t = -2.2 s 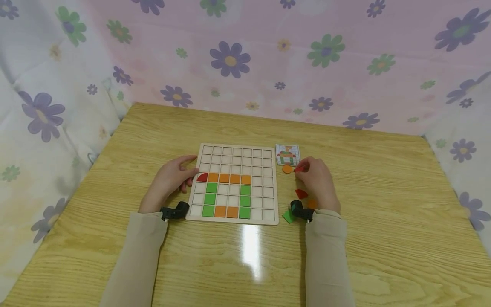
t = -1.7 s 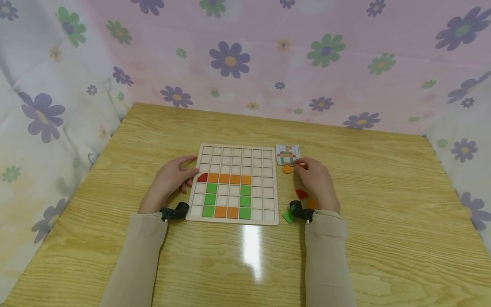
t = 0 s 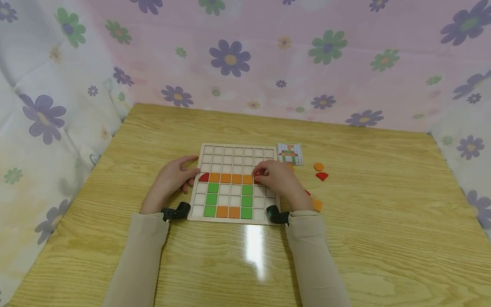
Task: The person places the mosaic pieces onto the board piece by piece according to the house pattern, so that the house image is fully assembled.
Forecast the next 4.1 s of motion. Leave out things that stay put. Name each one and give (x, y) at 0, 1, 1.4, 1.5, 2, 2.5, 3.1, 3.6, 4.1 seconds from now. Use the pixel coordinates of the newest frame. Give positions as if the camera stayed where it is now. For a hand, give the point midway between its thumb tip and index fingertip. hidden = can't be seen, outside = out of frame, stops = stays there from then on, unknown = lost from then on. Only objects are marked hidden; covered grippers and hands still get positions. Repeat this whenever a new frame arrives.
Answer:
right hand: (259, 178) (259, 177) (250, 178) (249, 180) (261, 193) (277, 201) (289, 213) (293, 219) (293, 218)

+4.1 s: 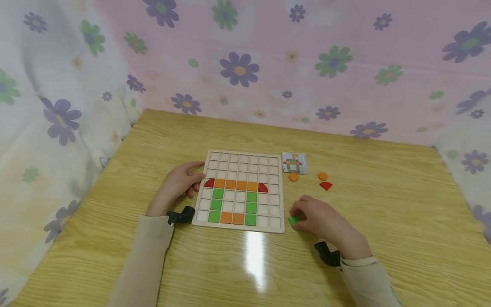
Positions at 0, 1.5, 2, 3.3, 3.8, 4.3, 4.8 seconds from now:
green square tile: (294, 221) (292, 204) (276, 194) (239, 169) (235, 173) stops
right hand: (297, 225) (292, 207) (277, 197) (243, 170) (238, 173) stops

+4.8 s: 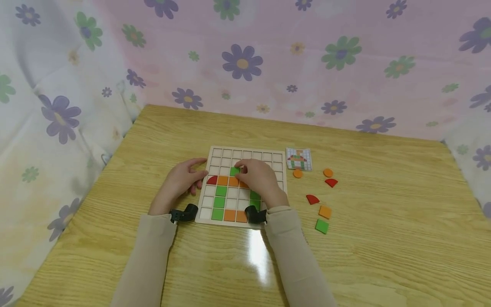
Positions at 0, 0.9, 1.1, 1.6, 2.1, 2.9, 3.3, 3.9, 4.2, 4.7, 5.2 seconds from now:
green square tile: (321, 226) (321, 226) (321, 226) (321, 226) (321, 226) (321, 226) (321, 226) (317, 222) (311, 218) (305, 212) (289, 191)
right hand: (239, 173) (242, 181) (246, 185) (257, 197) (265, 209) (297, 216) (319, 219) (321, 224) (317, 223) (307, 218) (289, 195)

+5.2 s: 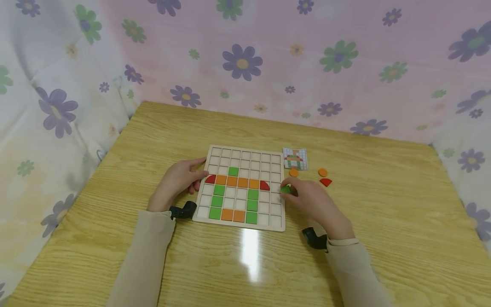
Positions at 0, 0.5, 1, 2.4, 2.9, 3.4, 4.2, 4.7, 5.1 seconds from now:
green square tile: (286, 189) (268, 176) (257, 168) (244, 173) stops
right hand: (286, 194) (269, 177) (259, 168) (252, 173) (253, 170) (264, 171) (299, 173) (322, 174) (329, 177)

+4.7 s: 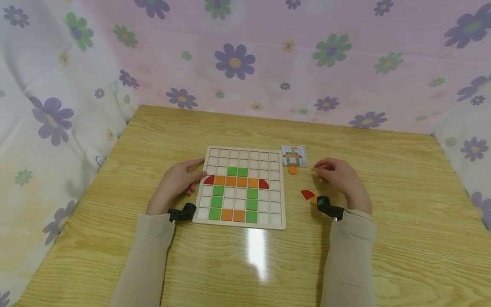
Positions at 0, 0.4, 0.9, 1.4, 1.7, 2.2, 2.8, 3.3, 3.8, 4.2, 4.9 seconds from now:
red quarter-circle tile: (325, 178) (325, 178) (325, 177) (324, 176) (313, 166) (294, 163) (281, 163) (266, 165) (260, 169) (254, 171) (253, 172)
right hand: (320, 170) (328, 173) (327, 180) (324, 178) (312, 170) (293, 167) (278, 167) (265, 166) (259, 168) (257, 168) (255, 171)

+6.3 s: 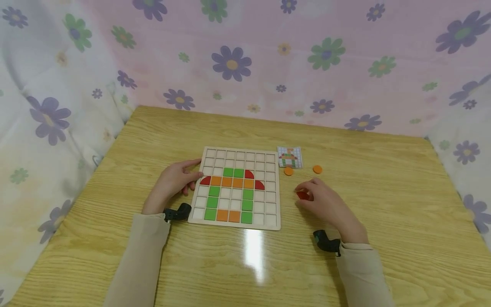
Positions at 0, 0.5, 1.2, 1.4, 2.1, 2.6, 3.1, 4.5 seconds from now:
red quarter-circle tile: (303, 195) (303, 195) (300, 196) (298, 193) (275, 171) (260, 162) (243, 161) (217, 171)
right hand: (300, 198) (306, 199) (301, 200) (299, 197) (273, 174) (262, 160) (244, 162) (222, 169)

